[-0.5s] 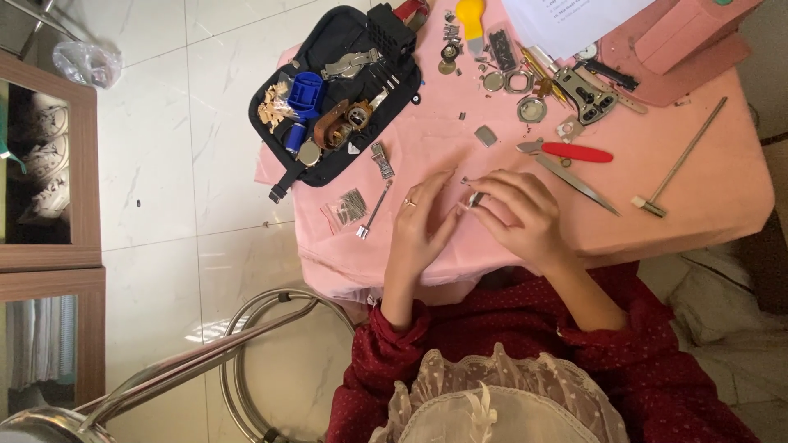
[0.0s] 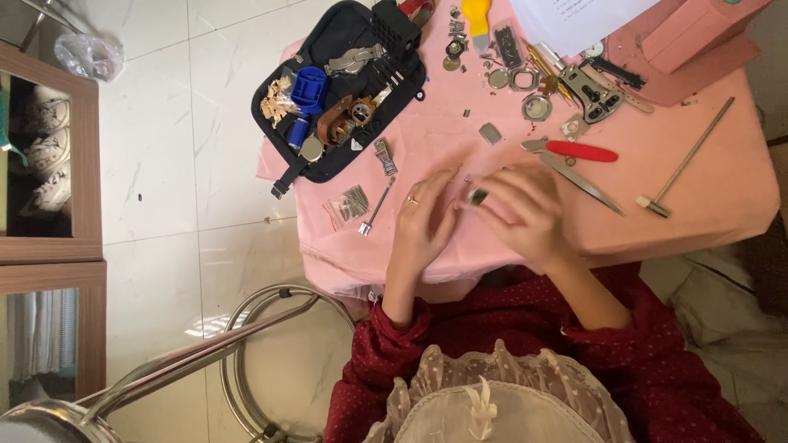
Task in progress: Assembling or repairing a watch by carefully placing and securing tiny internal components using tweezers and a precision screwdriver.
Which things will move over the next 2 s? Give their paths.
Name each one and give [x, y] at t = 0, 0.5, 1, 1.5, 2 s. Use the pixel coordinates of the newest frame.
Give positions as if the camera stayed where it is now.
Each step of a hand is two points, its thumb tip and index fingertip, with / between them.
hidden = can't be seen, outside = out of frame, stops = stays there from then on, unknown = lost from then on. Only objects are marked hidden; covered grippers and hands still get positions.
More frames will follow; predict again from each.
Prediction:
round green watch movement: [478, 197] [477, 198] [485, 191] [466, 200] [458, 208]
left hand: [457, 203]/[456, 172] [454, 202]/[455, 173] [454, 201]/[452, 171] [433, 195]/[442, 170] [440, 194]/[441, 169]
right hand: [481, 191]/[489, 175] [481, 191]/[487, 176] [482, 190]/[493, 171] [459, 208]/[458, 184] [506, 175]/[507, 162]

